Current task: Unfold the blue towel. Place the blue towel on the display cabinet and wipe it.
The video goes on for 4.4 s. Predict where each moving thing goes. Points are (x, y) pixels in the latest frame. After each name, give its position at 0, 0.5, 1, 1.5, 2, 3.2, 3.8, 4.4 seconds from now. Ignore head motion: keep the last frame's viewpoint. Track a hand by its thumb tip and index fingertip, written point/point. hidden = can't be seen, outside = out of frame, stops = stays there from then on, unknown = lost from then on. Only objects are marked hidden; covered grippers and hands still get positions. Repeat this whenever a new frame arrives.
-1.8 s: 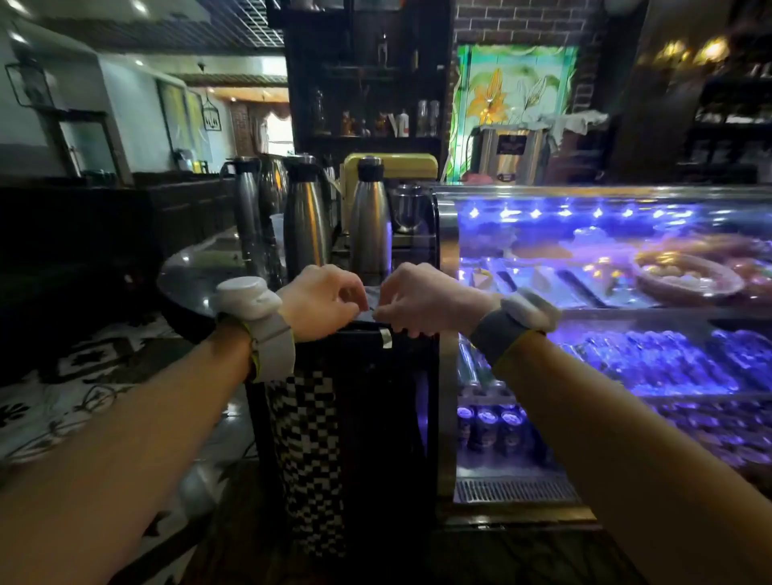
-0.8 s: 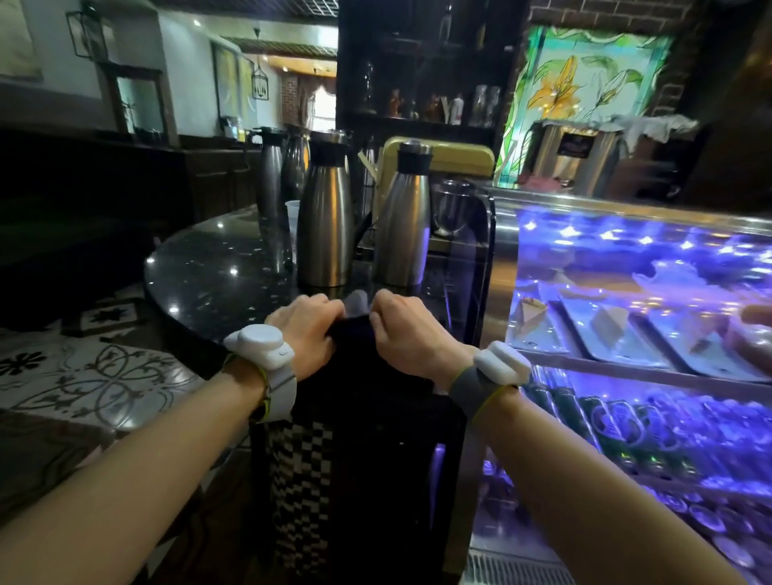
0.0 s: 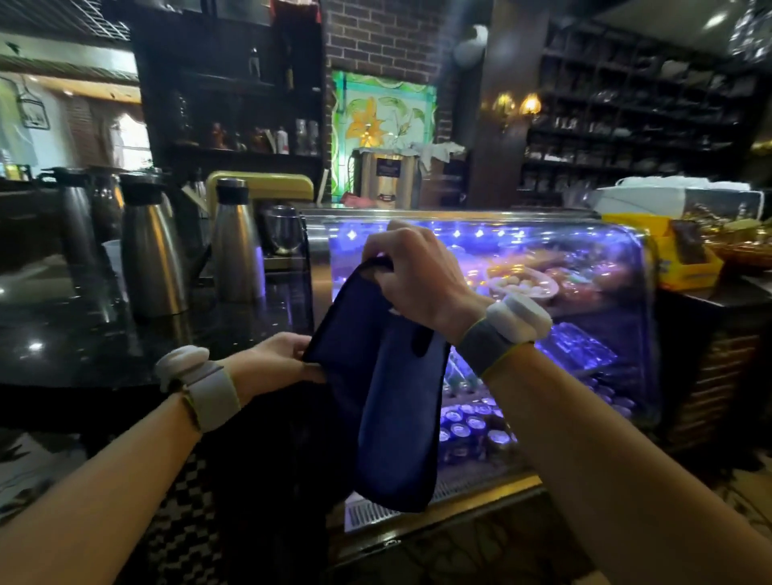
blue and gray towel: (380, 388) (488, 377) (463, 330) (420, 285) (420, 277) (487, 264) (511, 264) (394, 275)
left hand: (324, 383)/(334, 366) (434, 320)/(423, 329) (444, 268)/(422, 274) (406, 225)/(392, 223) (403, 211)/(388, 212) (488, 241)/(464, 225) (508, 237)/(495, 224) (379, 250)/(370, 230)
right hand: (369, 264)/(361, 262) (511, 290)/(517, 294) (497, 261)/(505, 266) (456, 227)/(458, 225) (457, 208)/(464, 207) (490, 242)/(484, 227) (510, 238)/(510, 226) (388, 251)/(393, 230)

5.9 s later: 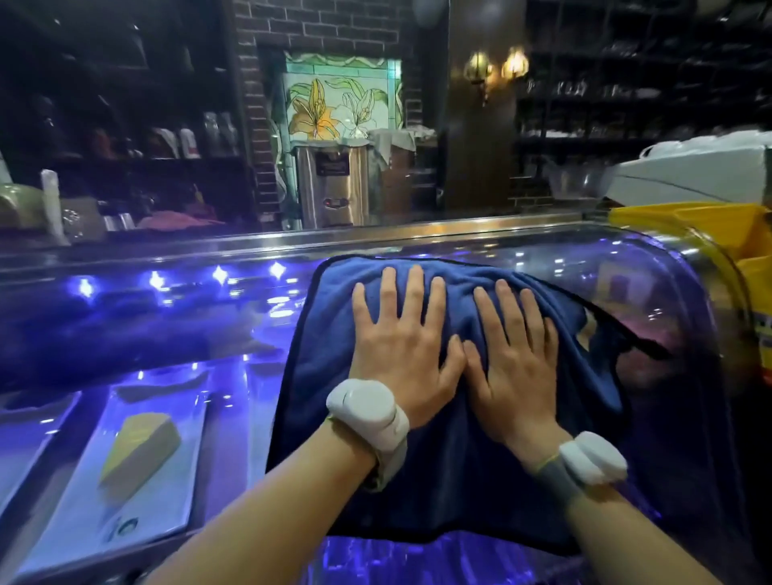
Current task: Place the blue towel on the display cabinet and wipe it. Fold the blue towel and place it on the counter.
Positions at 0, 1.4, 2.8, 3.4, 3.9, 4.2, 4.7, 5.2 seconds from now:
blue and gray towel: (456, 404) outside (391, 335) (163, 451) hidden hidden hidden hidden
left hand: (452, 343)/(429, 290) outside (364, 260)/(348, 253) (3, 422)/outside unknown
right hand: (466, 339)/(482, 294) outside (376, 261)/(382, 247) (50, 408)/(31, 350) unknown

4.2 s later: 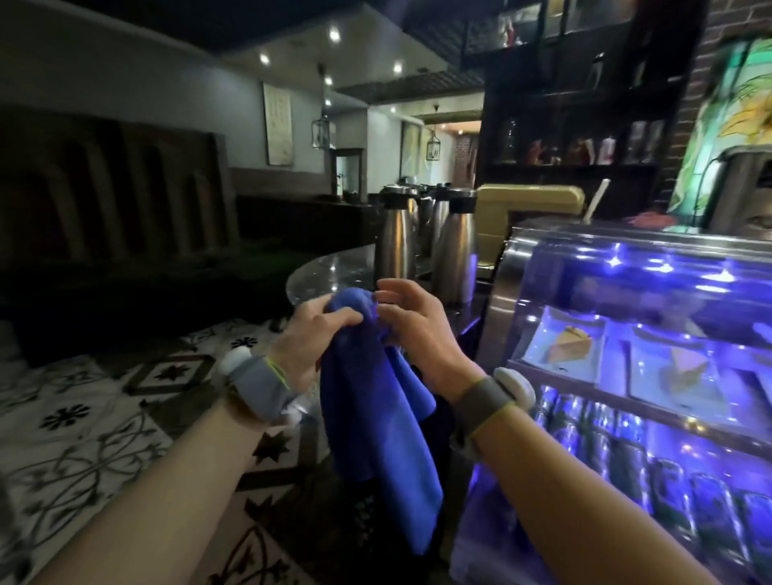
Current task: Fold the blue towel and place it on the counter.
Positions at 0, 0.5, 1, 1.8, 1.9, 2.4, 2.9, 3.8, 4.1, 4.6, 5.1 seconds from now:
blue and gray towel: (376, 416) (246, 355) (278, 314) (288, 308) (295, 301) (367, 319) (356, 308) (332, 306) (346, 313) (319, 300) (328, 294)
left hand: (362, 318)/(370, 303) (258, 283)/(264, 289) (273, 270)/(266, 280) (275, 253)/(276, 254) (279, 250)/(284, 252) (354, 258)/(346, 260) (344, 268)/(331, 259) (310, 280)/(319, 275) (316, 291)/(322, 290) (305, 280)/(303, 281) (342, 258)/(343, 257)
right hand: (377, 312)/(371, 289) (278, 290)/(293, 302) (293, 260)/(305, 263) (353, 270)/(344, 267) (367, 270)/(359, 266) (439, 277)/(440, 275) (434, 282)/(428, 276) (350, 306)/(362, 314) (280, 316)/(293, 302) (284, 304)/(289, 306) (312, 275)/(315, 278)

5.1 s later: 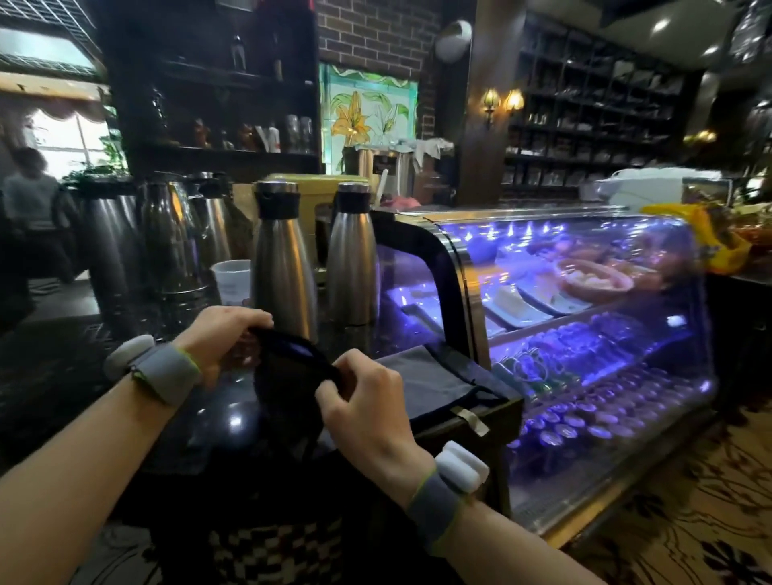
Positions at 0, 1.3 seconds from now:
blue and gray towel: (362, 392) (409, 383)
left hand: (274, 324)/(275, 322) (396, 366)/(361, 347)
right hand: (324, 378)/(328, 380) (409, 369)/(406, 349)

